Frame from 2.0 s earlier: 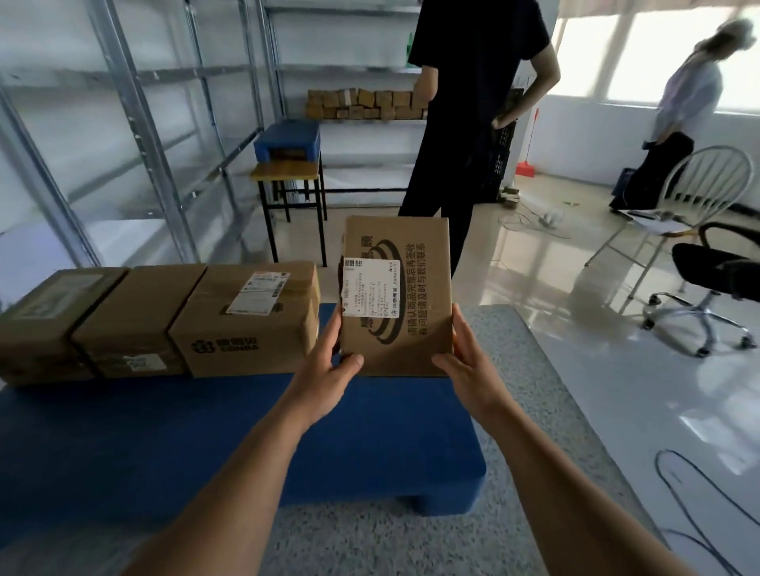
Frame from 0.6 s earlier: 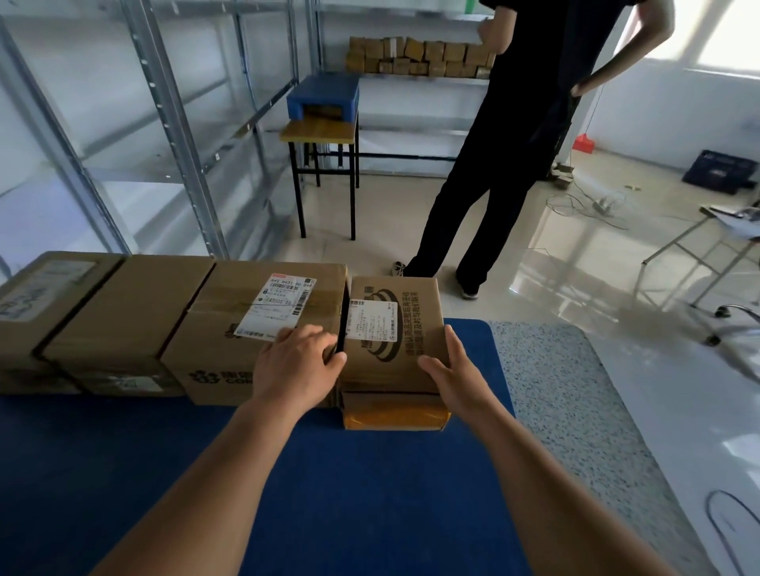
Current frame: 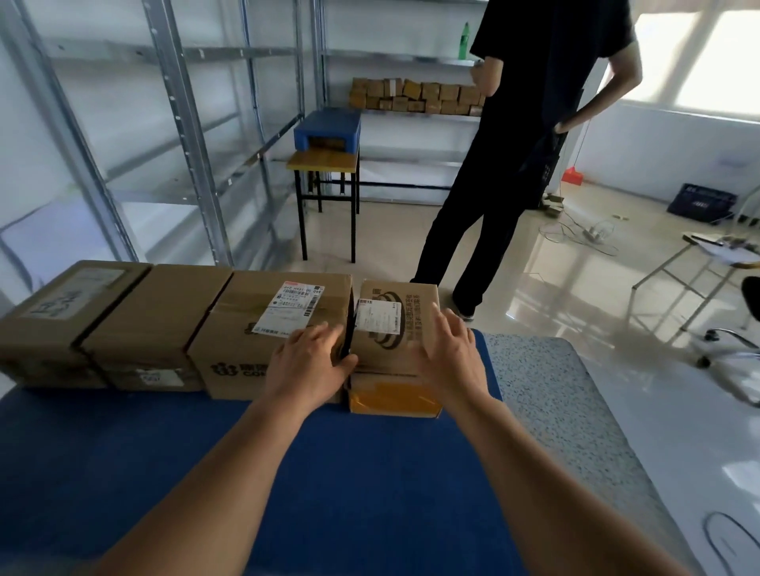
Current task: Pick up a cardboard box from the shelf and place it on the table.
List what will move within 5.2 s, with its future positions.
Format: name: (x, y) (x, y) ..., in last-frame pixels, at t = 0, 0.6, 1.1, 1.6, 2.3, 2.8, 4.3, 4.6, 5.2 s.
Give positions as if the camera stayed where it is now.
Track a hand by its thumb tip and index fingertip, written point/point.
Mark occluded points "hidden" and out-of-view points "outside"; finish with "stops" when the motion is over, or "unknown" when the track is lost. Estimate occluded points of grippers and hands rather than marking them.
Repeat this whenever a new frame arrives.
left hand: (356, 350)/(337, 315) outside unknown
right hand: (413, 341)/(431, 298) outside/(161, 550) unknown

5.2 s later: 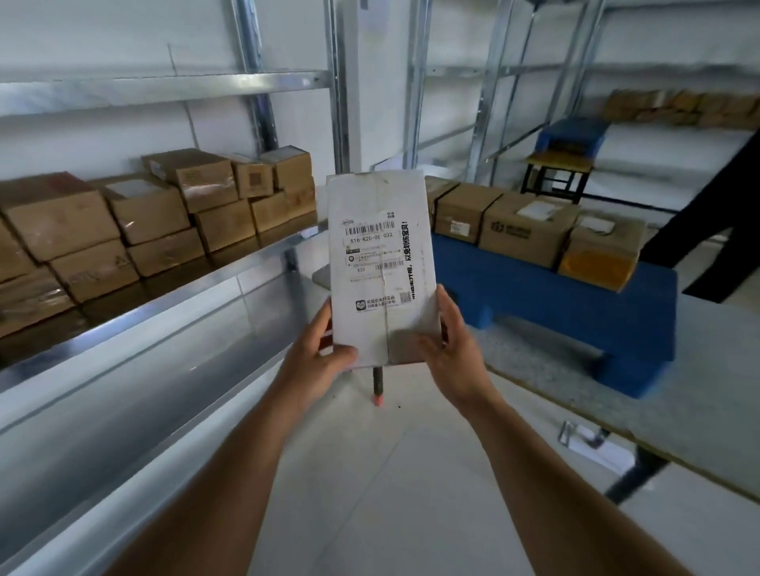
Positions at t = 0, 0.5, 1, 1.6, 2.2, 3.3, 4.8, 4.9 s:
white and pink Deeyeo box: (382, 268) (571, 256) (688, 224) (685, 271) (661, 288) (662, 268) (660, 277) (660, 276)
left hand: (358, 350)/(348, 294) (544, 311)/(544, 262) (646, 254)/(638, 228) (665, 276)/(647, 259) (649, 247)/(634, 232) (654, 247)/(645, 237) (633, 249)/(632, 239) (632, 249)/(631, 239)
right hand: (413, 333)/(438, 284) (584, 316)/(618, 279) (697, 275)/(739, 246) (707, 295)/(721, 275) (701, 269)/(699, 268) (681, 255)/(688, 247) (682, 266)/(689, 264) (682, 265)/(687, 263)

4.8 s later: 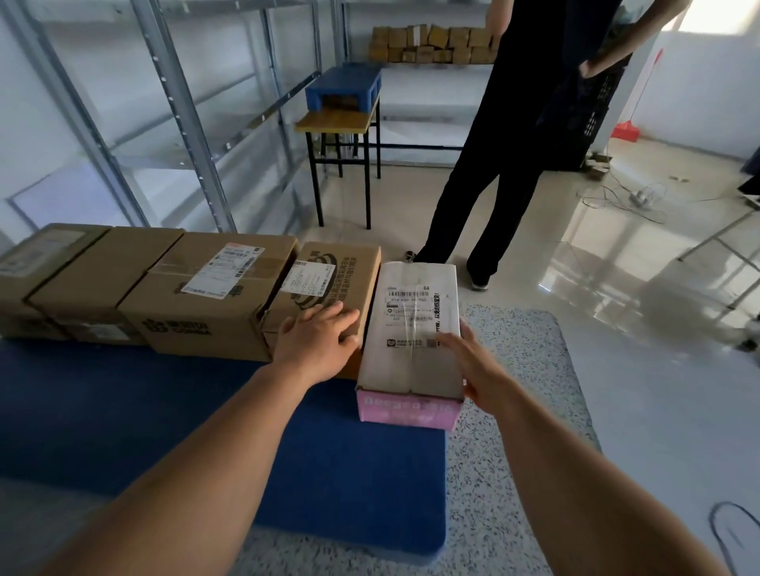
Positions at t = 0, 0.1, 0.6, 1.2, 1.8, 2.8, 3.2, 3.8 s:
left hand: (357, 331)/(357, 303) (355, 331)/(356, 303) (350, 331)/(353, 304) (283, 360)/(276, 314) outside unknown
right hand: (426, 336)/(438, 317) (426, 335)/(436, 316) (430, 336)/(430, 320) (355, 347)/(363, 311) (62, 566)/(74, 490) unknown

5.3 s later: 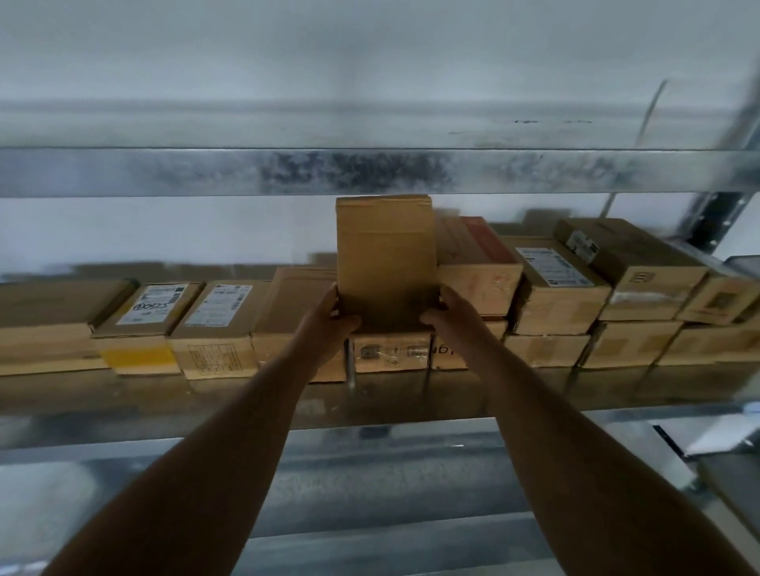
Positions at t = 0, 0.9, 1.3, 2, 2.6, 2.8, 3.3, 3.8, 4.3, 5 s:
plain brown cardboard box: (387, 264) (448, 402) (540, 418) outside outside outside outside outside outside outside
left hand: (355, 322)/(356, 287) (382, 476)/(377, 403) (466, 486)/(456, 412) outside outside outside outside outside outside outside
right hand: (416, 312)/(417, 288) (484, 504)/(514, 438) (585, 542)/(628, 472) outside outside outside outside outside outside outside

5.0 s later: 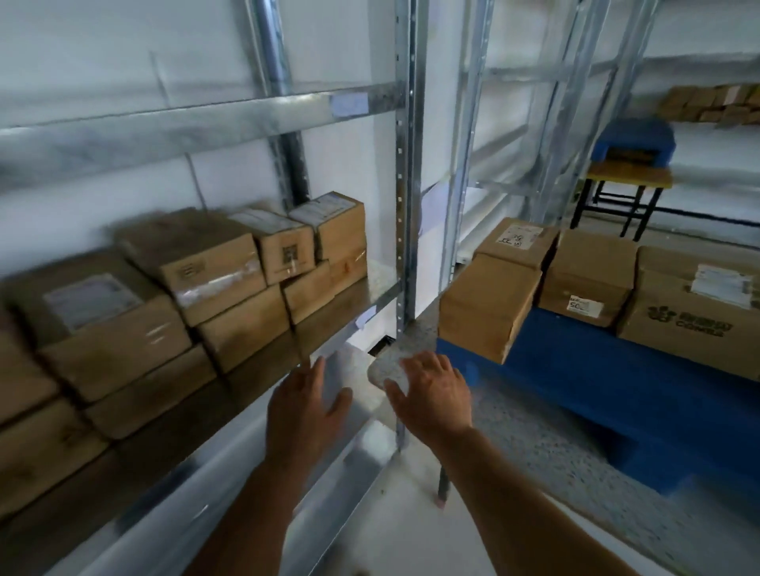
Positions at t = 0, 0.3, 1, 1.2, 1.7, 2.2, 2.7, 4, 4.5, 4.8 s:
brown box with red stripe: (20, 374) (20, 374) (20, 374) outside outside outside outside (541, 361) (580, 350) (568, 350)
left hand: (356, 386)/(324, 354) (244, 412)/(203, 381) outside outside outside outside outside (525, 425)/(510, 369) (551, 363)/(529, 325) (531, 355)/(524, 318)
right hand: (385, 373)/(396, 353) (272, 387)/(291, 363) outside outside outside outside (18, 509)/outside (604, 459)/(619, 399) (611, 392)/(619, 372) (582, 378)/(597, 361)

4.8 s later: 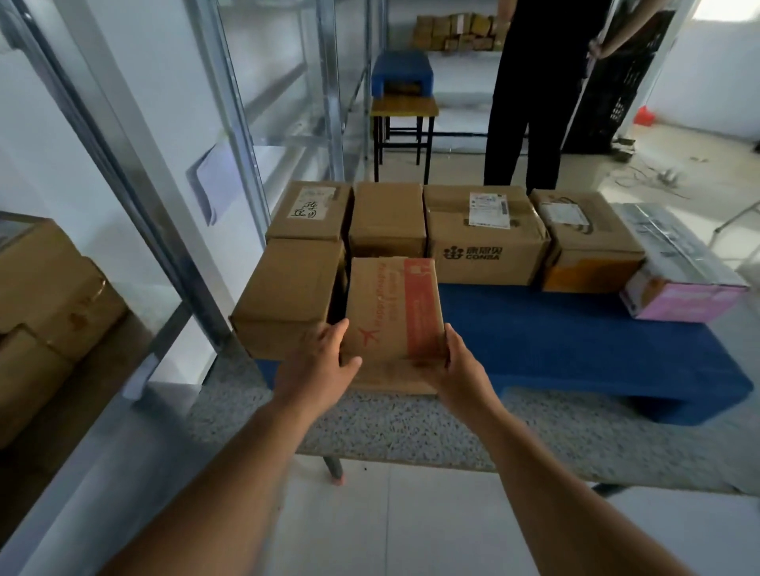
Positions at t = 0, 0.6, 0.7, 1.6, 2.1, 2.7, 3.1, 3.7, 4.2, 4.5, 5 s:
brown box with red stripe: (394, 323) (378, 301) (378, 299) (362, 341) stops
left hand: (357, 351)/(340, 309) (334, 322)/(325, 293) (334, 320)/(325, 294) (300, 408)/(268, 375) outside outside unknown
right hand: (409, 359)/(419, 334) (398, 334)/(417, 300) (398, 332)/(417, 297) (350, 379)/(350, 366) (86, 575)/(97, 510) outside outside outside outside outside outside

